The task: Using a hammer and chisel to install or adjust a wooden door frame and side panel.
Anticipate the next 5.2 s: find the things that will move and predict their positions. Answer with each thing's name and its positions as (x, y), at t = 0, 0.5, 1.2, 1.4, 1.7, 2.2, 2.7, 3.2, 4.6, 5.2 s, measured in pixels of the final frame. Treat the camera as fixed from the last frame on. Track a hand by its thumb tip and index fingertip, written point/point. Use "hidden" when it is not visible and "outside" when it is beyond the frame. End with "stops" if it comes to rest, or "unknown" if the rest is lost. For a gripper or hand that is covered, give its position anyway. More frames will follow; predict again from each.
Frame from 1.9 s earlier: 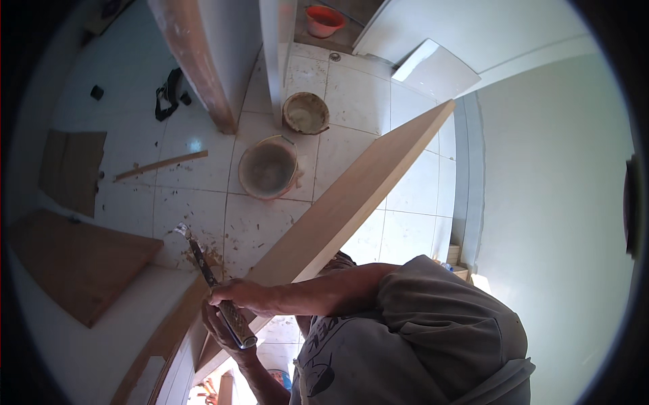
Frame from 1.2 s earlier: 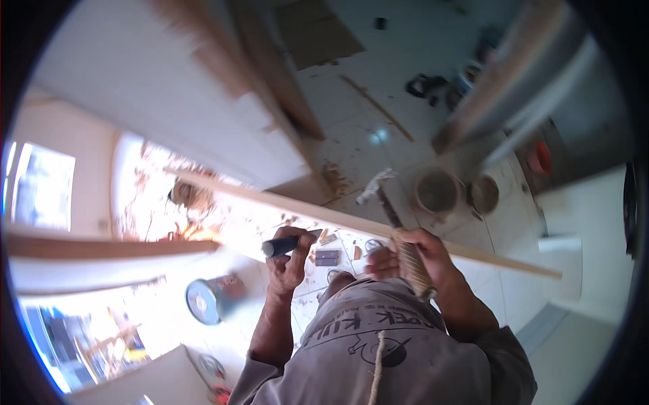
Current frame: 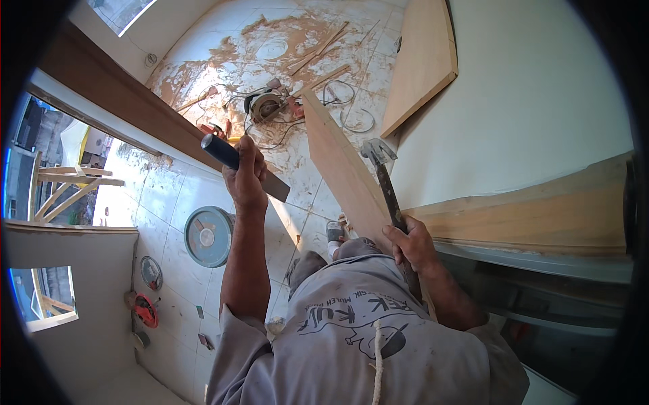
claw hammer: (393, 206) (396, 134) (390, 129) (387, 126) (393, 124) (399, 120) (398, 120) (399, 120) (400, 125) (400, 126)
blue-handled chisel: (246, 167) (293, 79) (298, 81) (313, 84) (319, 88) (323, 89) (324, 88) (333, 83) (315, 84) (318, 83)
left hand: (243, 139)/(252, 158) (305, 62)/(305, 74) (309, 67)/(308, 76) (327, 71)/(323, 81) (333, 75)/(327, 80) (338, 77)/(331, 78) (337, 76)/(333, 82) (341, 73)/(341, 78) (325, 64)/(324, 75) (329, 64)/(323, 76)
right hand: (387, 227)/(388, 232) (387, 150)/(393, 162) (384, 141)/(390, 154) (383, 138)/(389, 153) (388, 136)/(392, 150) (393, 132)/(397, 145) (392, 131)/(396, 146) (393, 132)/(397, 146) (395, 137)/(399, 150) (395, 138)/(400, 151)

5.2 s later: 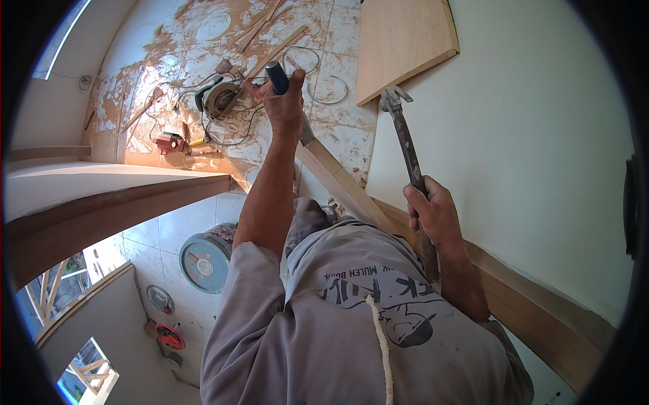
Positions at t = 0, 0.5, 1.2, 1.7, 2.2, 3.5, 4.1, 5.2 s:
claw hammer: (413, 167) (411, 166) (410, 167) (410, 167) (410, 166) (410, 102) (424, 99) (350, 84)
blue-handled chisel: (289, 101) (290, 101) (288, 102) (290, 101) (292, 101) (290, 102) (297, 100) (303, 97)
left hand: (300, 71)/(295, 88) (302, 71)/(296, 87) (298, 71)/(300, 84) (300, 71)/(300, 85) (304, 71)/(302, 85) (305, 78)/(301, 96) (317, 79)/(310, 95) (328, 86)/(320, 100)
right hand: (408, 188)/(413, 200) (407, 188)/(412, 201) (407, 189)/(411, 201) (406, 188)/(412, 202) (407, 188)/(412, 200) (398, 147)/(408, 151) (407, 143)/(413, 146) (359, 108)/(385, 119)

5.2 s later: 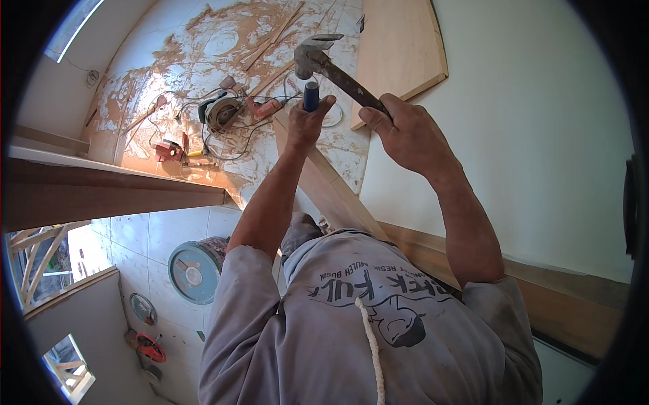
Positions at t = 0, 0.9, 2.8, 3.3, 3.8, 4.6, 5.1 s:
claw hammer: (357, 91) (332, 89) (327, 89) (317, 74) (313, 116) (346, 55) (326, 85)
blue-handled chisel: (310, 107) (305, 114) (302, 111) (288, 126) (286, 125) (290, 123) (293, 119)
left hand: (333, 99)/(325, 112) (325, 106)/(320, 118) (324, 101)/(319, 113) (302, 111)/(299, 127) (299, 110)/(298, 116) (307, 108)/(299, 121) (312, 104)/(305, 122)
right hand: (364, 111)/(384, 123) (348, 110)/(372, 119) (343, 110)/(376, 117) (332, 99)/(358, 112) (337, 133)/(365, 130) (351, 85)/(372, 113) (340, 114)/(365, 130)

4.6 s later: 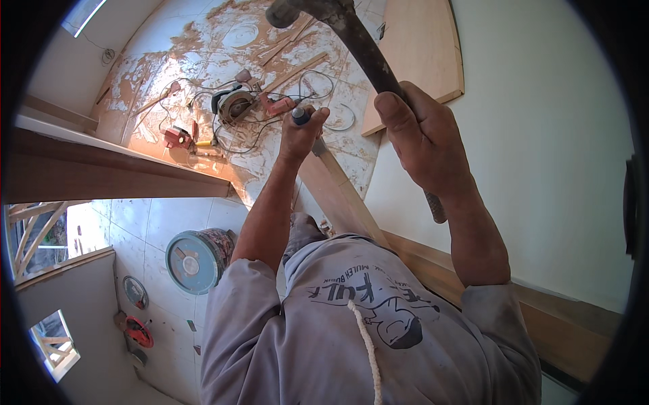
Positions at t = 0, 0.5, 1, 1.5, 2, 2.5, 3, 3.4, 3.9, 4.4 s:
claw hammer: (375, 66) (350, 92) (429, 117) (408, 203) (391, 235) (365, 206) (340, 207) (337, 200) (271, 188) (276, 194)
blue-handled chisel: (306, 124) (309, 120) (330, 97) (353, 97) (388, 91) (395, 84) (403, 181) (396, 196) (383, 216) (380, 216)
left hand: (324, 111)/(316, 123) (329, 107)/(321, 125) (354, 74)/(340, 94) (381, 72)/(365, 85) (406, 75)/(402, 81) (441, 67)/(424, 83) (455, 207)/(426, 201) (411, 231)/(399, 216) (388, 251)/(385, 235) (382, 248)/(379, 230)
right hand: (378, 96)/(393, 125) (361, 122)/(383, 140) (427, 134)/(425, 164) (404, 206)/(388, 223) (386, 233)/(372, 243) (358, 185)/(343, 189) (343, 188)/(341, 190) (348, 183)/(344, 187) (282, 172)/(277, 170) (286, 178)/(281, 174)

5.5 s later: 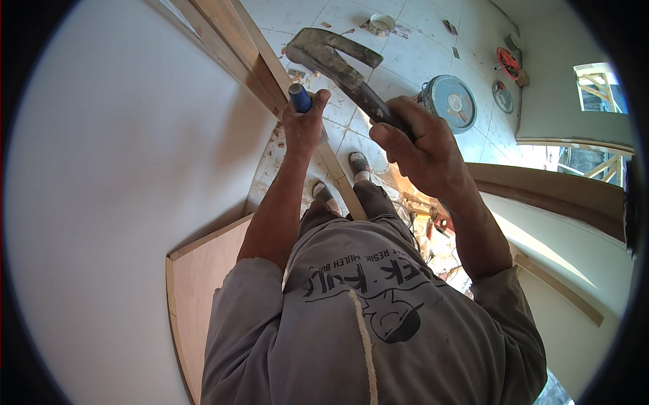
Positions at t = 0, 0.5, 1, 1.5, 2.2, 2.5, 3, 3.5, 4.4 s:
claw hammer: (370, 101) (358, 98) (340, 112) (467, 38) (368, 119) (389, 125) (387, 122) (387, 124) (365, 128)
blue-handled chisel: (306, 111) (305, 110) (308, 116) (305, 112) (308, 118) (295, 126) (295, 129) (293, 131) (312, 117)
left hand: (327, 92)/(320, 110) (326, 92)/(321, 108) (327, 101)/(323, 113) (329, 98)/(325, 114) (333, 105)/(323, 121) (310, 107)/(300, 126) (308, 108)/(302, 128) (305, 111)/(298, 129) (334, 110)/(326, 121)
right hand: (372, 130)/(383, 129) (364, 128)/(378, 127) (356, 130)/(381, 139) (476, 80)/(435, 105) (376, 136)/(389, 152) (397, 143)/(405, 158) (395, 141)/(402, 157) (393, 141)/(400, 158) (379, 155)/(399, 159)

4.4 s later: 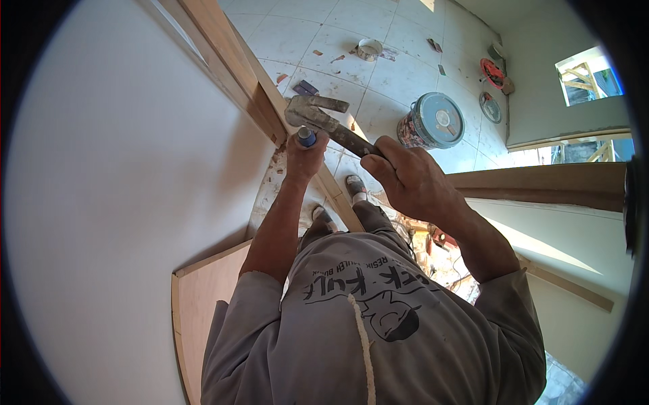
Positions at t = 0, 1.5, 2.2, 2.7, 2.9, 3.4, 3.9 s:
claw hammer: (352, 142) (416, 60) (416, 73) (409, 77) (408, 79) stops
blue-handled chisel: (307, 140) (318, 125) (300, 126) (303, 127) (305, 126) stops
left hand: (326, 132)/(320, 143) (340, 113)/(330, 128) (317, 98)/(309, 117) (314, 103)/(305, 119) (316, 103)/(309, 118) (320, 103)/(312, 117) (323, 103)/(315, 115)
right hand: (365, 163)/(384, 166) (420, 70)/(423, 102) (424, 87)/(422, 115) (417, 93)/(419, 120) (417, 94)/(419, 121) (414, 99)/(418, 124) (414, 100)/(419, 127)

